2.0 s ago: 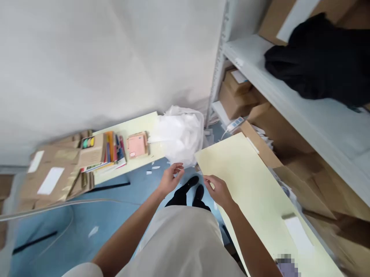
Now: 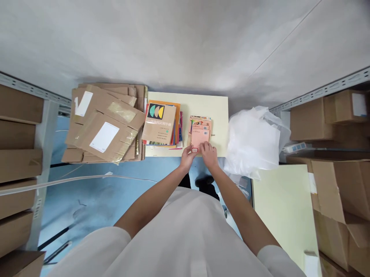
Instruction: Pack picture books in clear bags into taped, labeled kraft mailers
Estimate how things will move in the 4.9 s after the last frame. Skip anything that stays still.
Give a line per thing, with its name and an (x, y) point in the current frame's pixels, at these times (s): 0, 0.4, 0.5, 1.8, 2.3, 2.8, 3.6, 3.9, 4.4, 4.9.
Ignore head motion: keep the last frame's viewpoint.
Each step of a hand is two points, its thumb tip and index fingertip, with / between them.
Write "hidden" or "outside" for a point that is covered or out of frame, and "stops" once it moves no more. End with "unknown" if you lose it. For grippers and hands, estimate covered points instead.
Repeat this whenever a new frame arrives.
small pink picture book: (201, 135) (200, 137) (200, 135) outside (333, 275) outside outside outside outside outside
left hand: (196, 152)/(192, 146) (192, 155)/(193, 145) (191, 153)/(194, 144) outside/(310, 267) (327, 269)/(315, 255) (338, 272)/(324, 261) outside outside/(335, 276) outside outside
right hand: (204, 150)/(201, 143) (206, 151)/(201, 148) (207, 149)/(203, 146) outside outside outside outside outside outside outside

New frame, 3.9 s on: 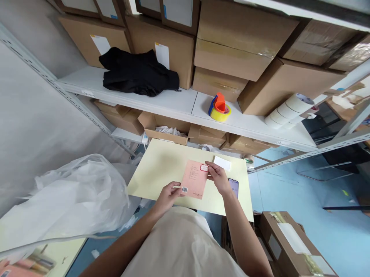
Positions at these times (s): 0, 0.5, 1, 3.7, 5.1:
small pink picture book: (194, 179) (199, 179) (201, 183) (157, 149) (157, 149)
left hand: (184, 188)/(183, 187) (189, 189)/(190, 185) (191, 193)/(193, 187) (150, 155)/(149, 150) unknown
right hand: (208, 166)/(205, 163) (213, 165)/(210, 163) (208, 174)/(204, 160) (160, 156)/(164, 151) (226, 116)/(231, 111)

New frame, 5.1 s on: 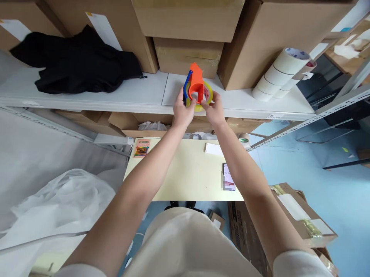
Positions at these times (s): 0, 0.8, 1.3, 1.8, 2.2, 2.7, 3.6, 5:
orange and blue tape dispenser with yellow tape: (197, 88) (208, 174) stops
translucent white wrapping bag: hidden hidden hidden hidden hidden hidden (6, 253) (109, 188)
right hand: (200, 100)/(208, 91) (211, 187)/(217, 176) (210, 184)/(216, 176) (209, 185)/(216, 175) (212, 184)/(220, 176) (203, 193)/(201, 190) (35, 266)/(13, 266) (135, 190)/(143, 178)

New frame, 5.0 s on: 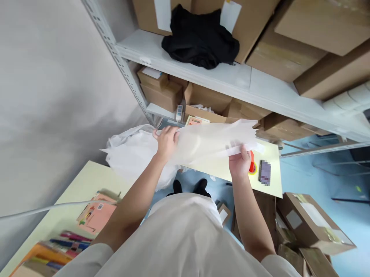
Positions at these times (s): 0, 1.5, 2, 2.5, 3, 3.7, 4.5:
small pink picture book: (195, 122) (195, 122) (195, 126) (197, 128) (222, 152) (227, 159) (227, 159)
translucent white wrapping bag: (211, 141) (210, 154) stops
left hand: (178, 133)/(181, 132) (202, 164)/(196, 148) (198, 136)/(189, 129) (192, 129)/(193, 128) (213, 155)/(214, 153) (222, 169)/(224, 161) (223, 169)/(223, 162)
right hand: (244, 145)/(244, 141) (220, 170)/(224, 157) (211, 139)/(212, 136) (203, 129)/(202, 129) (226, 156)/(225, 156) (230, 170)/(233, 165) (230, 166)/(232, 165)

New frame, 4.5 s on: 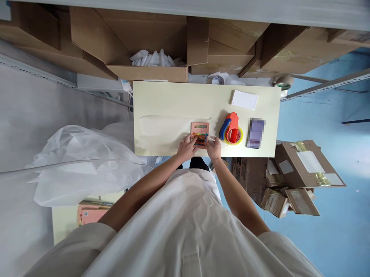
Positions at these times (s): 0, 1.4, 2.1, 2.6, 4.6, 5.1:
small pink picture book: (200, 134) (195, 137) (205, 133) (192, 132) (148, 95) (149, 96)
translucent white wrapping bag: (178, 132) (180, 136) (192, 132) (188, 132) (147, 97) (148, 99)
left hand: (197, 149)/(197, 138) (190, 140)/(188, 137) (204, 140)/(205, 136) (186, 135)/(185, 133) (141, 106)/(145, 106) (147, 130)/(148, 126)
right hand: (205, 142)/(209, 140) (199, 145)/(201, 139) (205, 143)/(211, 136) (195, 143)/(199, 135) (154, 112)/(159, 104) (168, 139)/(173, 131)

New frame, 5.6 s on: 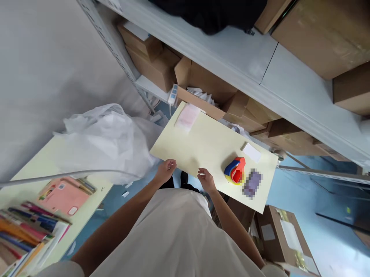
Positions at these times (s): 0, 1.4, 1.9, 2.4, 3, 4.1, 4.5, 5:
kraft cardboard mailer box with white label: hidden outside outside outside hidden outside (200, 233) (213, 170)
left hand: (176, 164)/(176, 164) outside outside outside outside (111, 225)/(110, 212) (170, 176)/(171, 168) (189, 147)/(183, 151)
right hand: (199, 175)/(199, 170) (64, 267)/(63, 262) outside outside outside (188, 220)/(187, 220) (228, 194)/(223, 195) (234, 159)/(228, 160)

